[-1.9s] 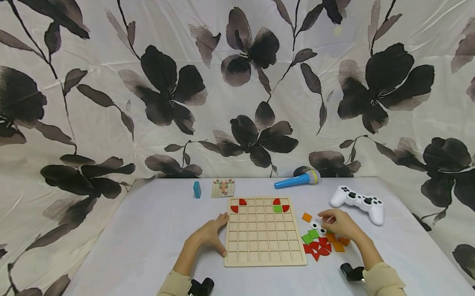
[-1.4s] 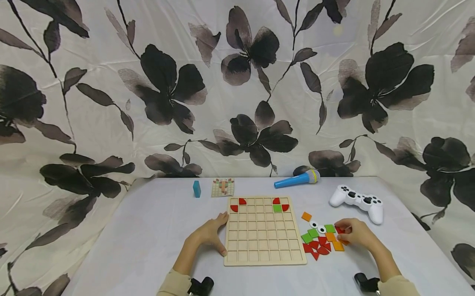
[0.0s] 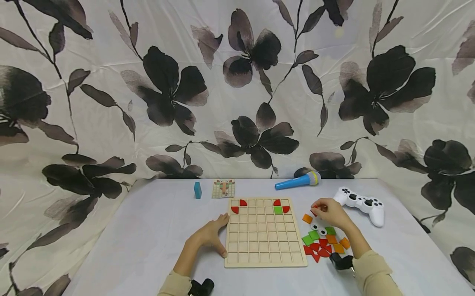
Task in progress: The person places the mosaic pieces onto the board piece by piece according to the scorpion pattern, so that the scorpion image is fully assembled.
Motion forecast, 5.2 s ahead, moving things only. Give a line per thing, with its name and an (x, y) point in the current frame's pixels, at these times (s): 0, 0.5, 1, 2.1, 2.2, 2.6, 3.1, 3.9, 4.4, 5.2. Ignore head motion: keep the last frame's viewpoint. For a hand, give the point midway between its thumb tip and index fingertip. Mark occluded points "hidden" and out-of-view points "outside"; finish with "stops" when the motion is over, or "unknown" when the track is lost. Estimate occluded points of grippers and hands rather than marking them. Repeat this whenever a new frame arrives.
red quarter-circle tile: (313, 211) (284, 199) (278, 201) (272, 202) (270, 204) (268, 208) stops
right hand: (303, 209) (276, 197) (271, 197) (264, 200) (263, 202) (259, 205) (258, 204) (259, 208) (264, 208) (321, 219)

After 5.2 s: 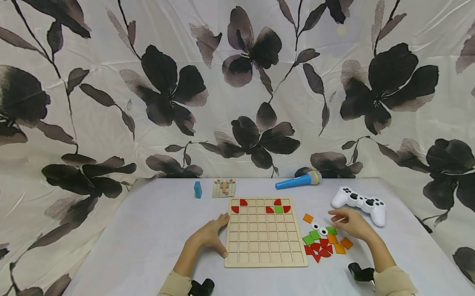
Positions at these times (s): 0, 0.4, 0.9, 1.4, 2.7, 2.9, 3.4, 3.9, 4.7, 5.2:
orange square tile: (308, 218) (308, 218) (308, 218) (308, 218) (275, 203) (266, 205) (260, 207) stops
right hand: (322, 218) (327, 230) (324, 230) (318, 226) (267, 205) (258, 206) (252, 208) (253, 209) (294, 210) (323, 226)

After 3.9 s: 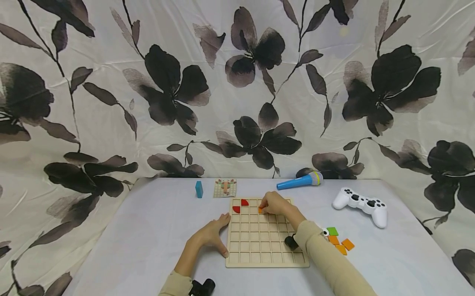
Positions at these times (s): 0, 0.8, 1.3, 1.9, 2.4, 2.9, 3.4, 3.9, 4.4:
red triangle tile: (318, 259) (318, 259) (318, 259) (318, 259) (318, 259) (318, 259) (318, 259) (313, 267) (312, 269)
right hand: (254, 209) (295, 210) (324, 226) (325, 231) (333, 238) (313, 253) (311, 249) (305, 253) (305, 251)

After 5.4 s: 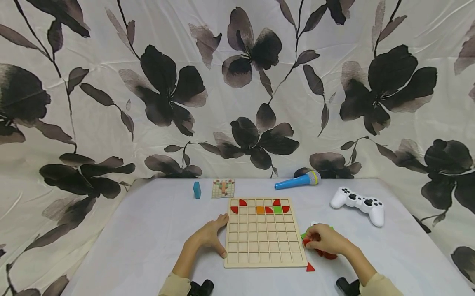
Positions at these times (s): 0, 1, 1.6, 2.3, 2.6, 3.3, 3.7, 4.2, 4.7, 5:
red quarter-circle tile: (307, 242) (258, 203) (252, 209) stops
right hand: (297, 243) (250, 198) (244, 204) (244, 208) (244, 210) (276, 202) (304, 212) (321, 226) (322, 230) (318, 230)

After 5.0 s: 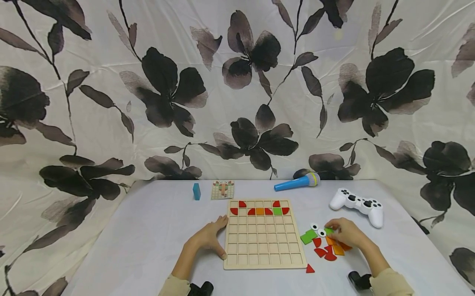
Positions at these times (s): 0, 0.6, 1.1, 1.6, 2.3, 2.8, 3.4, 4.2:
green square tile: (329, 231) (328, 231) (320, 216) (278, 200) (243, 207) (241, 211) stops
right hand: (318, 231) (319, 230) (312, 213) (272, 196) (236, 203) (234, 208) (240, 212) (295, 218)

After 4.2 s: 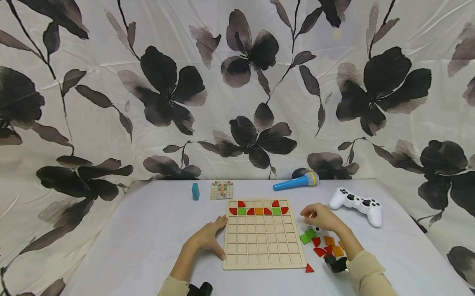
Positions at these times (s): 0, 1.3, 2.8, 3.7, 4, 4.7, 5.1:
round white eye tile: hidden (310, 223) (274, 199) (266, 203) stops
right hand: (295, 217) (302, 223) (267, 195) (258, 202) (259, 200) (287, 201) (307, 215)

